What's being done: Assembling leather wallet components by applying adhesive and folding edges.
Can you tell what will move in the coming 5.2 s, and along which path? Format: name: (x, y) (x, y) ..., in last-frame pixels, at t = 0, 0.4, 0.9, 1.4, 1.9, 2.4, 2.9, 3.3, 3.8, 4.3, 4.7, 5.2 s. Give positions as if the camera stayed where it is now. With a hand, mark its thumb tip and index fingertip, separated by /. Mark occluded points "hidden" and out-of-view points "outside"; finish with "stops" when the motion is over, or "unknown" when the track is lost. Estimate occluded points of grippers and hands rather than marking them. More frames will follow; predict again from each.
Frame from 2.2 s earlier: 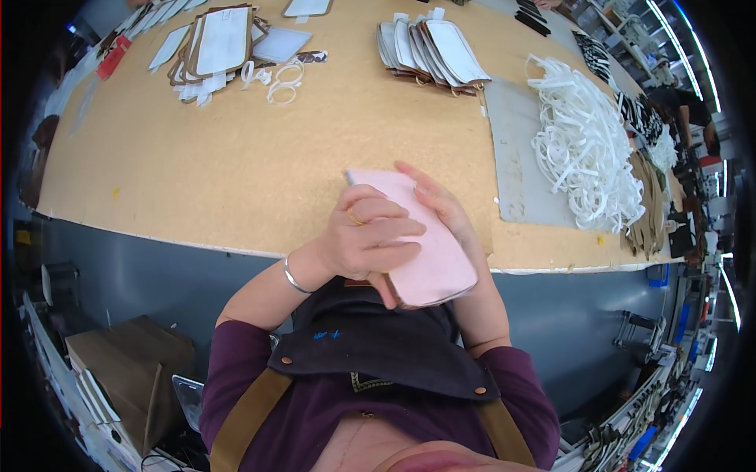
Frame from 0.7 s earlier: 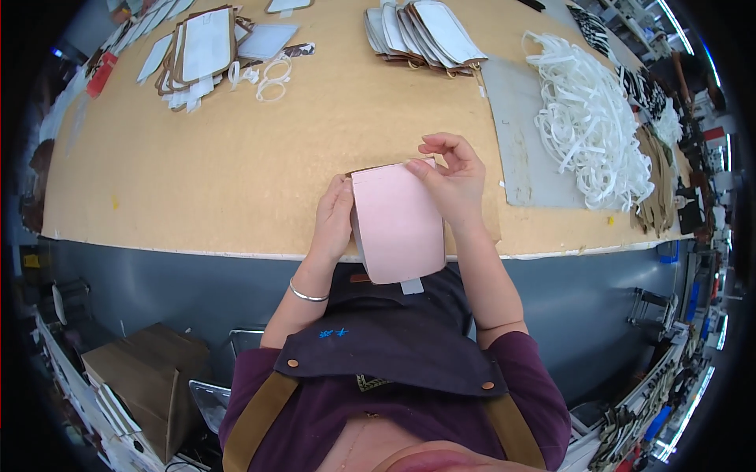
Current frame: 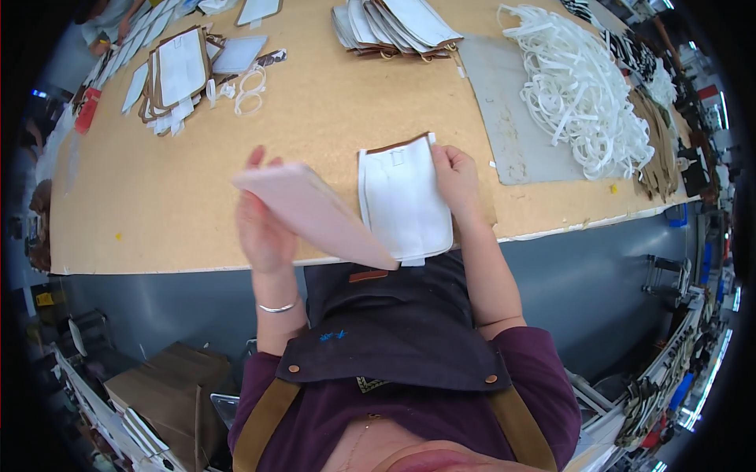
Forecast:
pink rounded template board: (313, 215) (245, 178) stops
brown leather panel with white lining: (404, 198) (425, 203) (409, 202) (409, 203) (407, 200) (411, 202) (417, 193) (417, 192) (412, 191) (399, 202) (396, 201) (393, 200)
left hand: (238, 194)/(260, 155) (381, 230)/(383, 201) (387, 244)/(379, 211) (399, 250)/(380, 211) (406, 257)/(382, 214) (410, 253)/(384, 218) (411, 243)/(382, 217) (408, 244)/(383, 217) (394, 231)/(378, 205) (423, 200)/(435, 171) stops
right hand: (434, 147)/(425, 159) (414, 147)/(417, 129) (391, 143)/(395, 142) (384, 162)/(387, 156) (382, 168)/(388, 164) (385, 166)/(391, 159) (395, 141)/(398, 132) (394, 137)/(397, 128) (459, 115)/(460, 107) (448, 159)/(445, 148) (443, 157)/(444, 156) (439, 155)/(439, 151)

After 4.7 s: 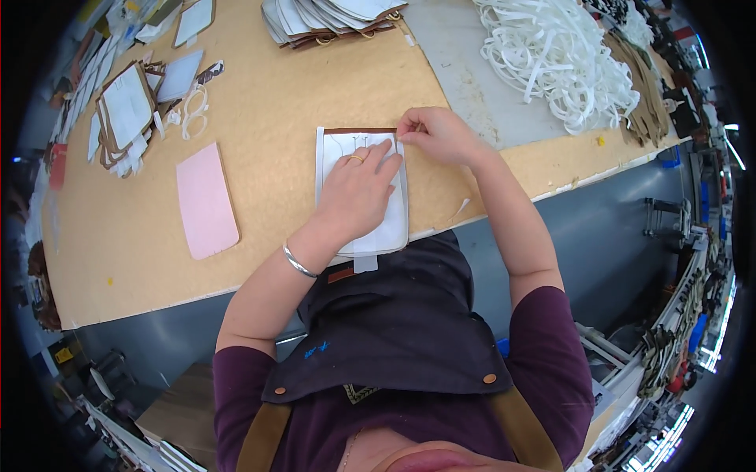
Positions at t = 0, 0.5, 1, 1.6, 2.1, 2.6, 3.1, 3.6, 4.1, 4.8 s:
small thread snips: hidden hidden hidden hidden hidden hidden hidden (349, 306) (360, 121) (338, 127)
left hand: (387, 189)/(395, 158) (386, 188)/(399, 153) (386, 189)/(397, 157) (384, 190)/(396, 151) (384, 176)/(391, 135) (335, 324)/(338, 304) (362, 259)/(362, 257) (338, 324)/(336, 321) (318, 125)/(319, 112) (329, 126)/(329, 124)
right hand: (405, 136)/(406, 135) (400, 135)/(400, 130) (397, 134)/(398, 130) (396, 134)/(398, 129) (429, 160)/(431, 156) (424, 168)/(425, 163) (447, 196)/(448, 189) (370, 315)/(352, 289) (374, 130)/(373, 120) (342, 136)/(352, 131)

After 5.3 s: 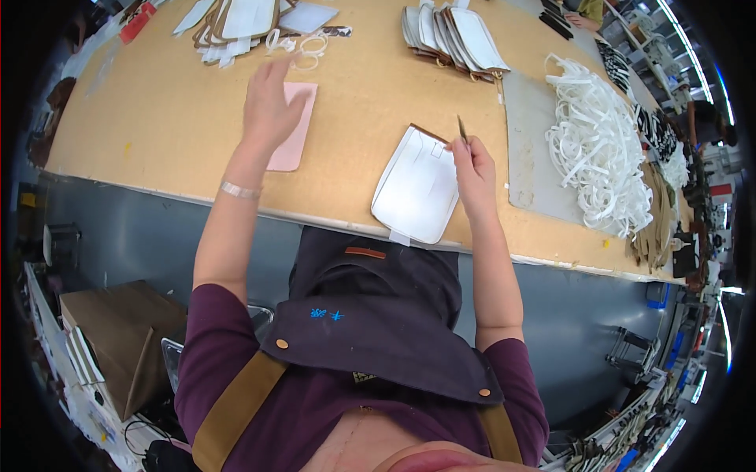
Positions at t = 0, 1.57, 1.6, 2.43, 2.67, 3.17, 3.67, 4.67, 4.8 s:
brown leather panel with white lining: (417, 185) (456, 208) (460, 212) (443, 205) (436, 201) (441, 191) (449, 155) (485, 44) (485, 44)
white reinforcing strip: hidden hidden hidden hidden hidden hidden hidden (590, 151) (548, 159)
left hand: (303, 87)/(295, 55) (417, 202)/(425, 190) (427, 204)/(432, 194) (417, 174)/(423, 165) (423, 157)/(425, 157) (403, 122)/(406, 120) (394, 110)/(395, 110) (390, 113)/(392, 113) (424, 145)/(426, 138)
right hand: (450, 143)/(446, 150) (477, 217)/(478, 206) (493, 213)/(493, 204) (488, 199)/(492, 189) (486, 192)/(489, 184) (472, 172)/(483, 155) (471, 130)/(467, 116) (580, 147)/(591, 155) (558, 148)/(553, 151)

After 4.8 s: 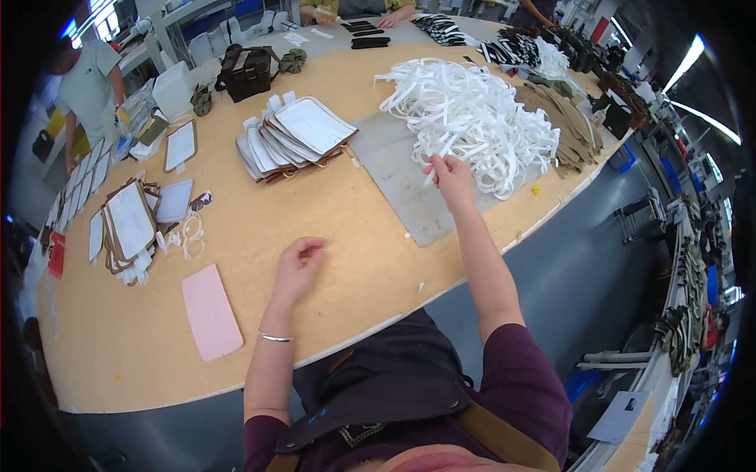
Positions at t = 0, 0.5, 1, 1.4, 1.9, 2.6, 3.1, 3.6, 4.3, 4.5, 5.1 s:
pink rounded template board: (211, 312) (211, 312) (211, 312) (211, 312) (219, 306) (281, 252) (336, 293) (331, 299) (328, 300) (327, 300) (359, 282)
white reinforcing strip: (432, 173) (414, 181) (414, 332) (345, 333) (342, 298) (324, 269) (325, 276) (382, 321) (381, 318) (380, 317) (363, 264)
left hand: (323, 252)/(322, 243) (405, 192)/(409, 201) (354, 354)/(351, 354) (322, 342)/(321, 348) (239, 338)/(192, 325) (258, 253)/(229, 245) (315, 295)/(307, 282) (321, 299)/(305, 284) (321, 298)/(305, 295) (322, 299)/(304, 296) (321, 302)/(314, 301)
right hand: (433, 158)/(432, 163) (425, 201)/(423, 181) (395, 181)/(398, 135) (354, 333)/(349, 324) (347, 304)/(346, 307) (324, 274)/(323, 273) (332, 273)/(329, 275) (311, 293)/(325, 292) (317, 292)/(330, 286) (317, 292)/(330, 286) (396, 240)/(404, 244)

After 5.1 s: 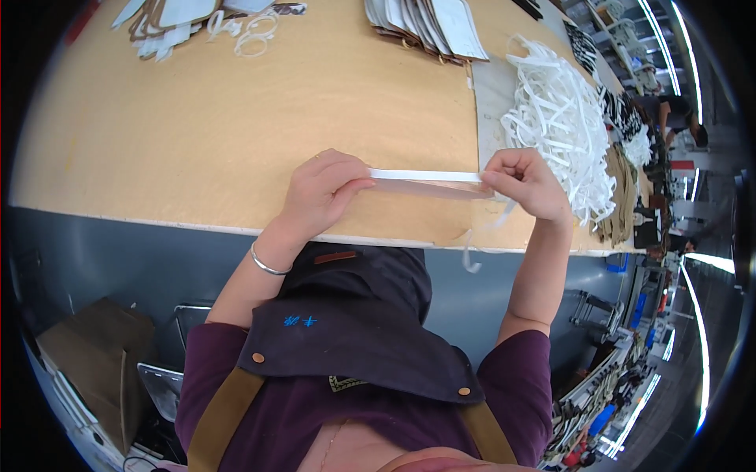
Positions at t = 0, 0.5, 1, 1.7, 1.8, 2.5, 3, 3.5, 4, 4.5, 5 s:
pink rounded template board: (425, 189) (435, 188) (436, 190) (461, 192) (475, 193) (372, 173) (331, 177) (332, 175) (354, 194) (250, 185) (224, 189)
white reinforcing strip: (443, 176) (439, 181) (439, 184) (460, 179) (470, 182) (389, 146) (337, 156) (315, 154) (363, 163) (242, 172) (217, 176)
left hand: (369, 184)/(367, 178) (350, 179)/(346, 173) (349, 179)/(346, 174) (414, 178)/(423, 168) (453, 190)/(463, 182) (290, 149)/(282, 133) (250, 174)/(234, 154) (247, 174)/(227, 157) (325, 163)/(351, 152) (174, 182)/(167, 165) (152, 198)/(135, 180)
right hand: (485, 177)/(487, 185) (487, 187)/(490, 193) (482, 189)/(483, 195) (481, 182)/(480, 187) (481, 182)/(480, 187) (447, 162)/(442, 169) (413, 165)/(411, 176) (383, 168)/(382, 174) (373, 161)/(370, 171) (314, 173)/(309, 177) (287, 174)/(290, 172)

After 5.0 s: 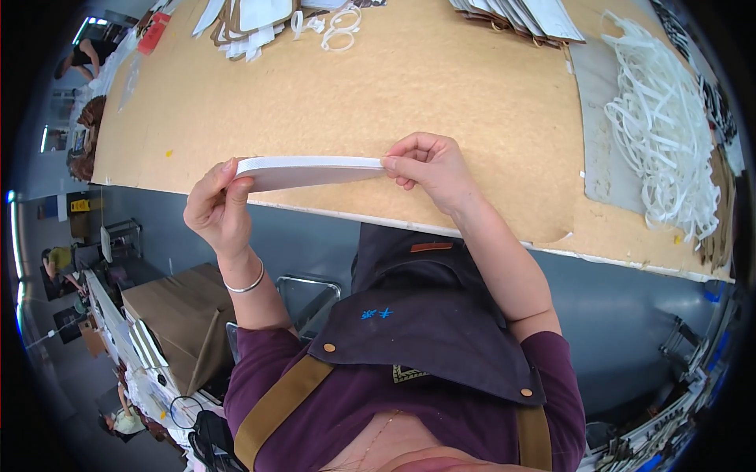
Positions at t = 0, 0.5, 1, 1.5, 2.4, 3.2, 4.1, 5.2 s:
pink rounded template board: (312, 175) (305, 175) (302, 173) (339, 133) (444, 125) (416, 125) (484, 100) (451, 167)
white reinforcing strip: (312, 162) (305, 164) (300, 160) (321, 92) (426, 130) (383, 129) (443, 90) (454, 94)
small stack of lined leather panels: hidden hidden hidden hidden (234, 23) (256, 103) (253, 112) (253, 112)
brown leather panel with white lining: hidden hidden hidden hidden hidden (274, 98) outside (451, 94)
left hand: (247, 180)/(228, 165) (242, 182)/(224, 164) (242, 180)/(226, 165) (225, 109)/(242, 80) (256, 5)/(236, 17) (281, 76)/(270, 47) (194, 54)/(191, 34) (424, 197)/(418, 162)
right hand: (385, 161)/(389, 158) (383, 162)/(390, 159) (323, 165)/(331, 111) (357, 151)/(371, 132) (452, 130)/(435, 117) (421, 135)/(415, 120) (488, 120)/(477, 94) (462, 199)/(468, 167)

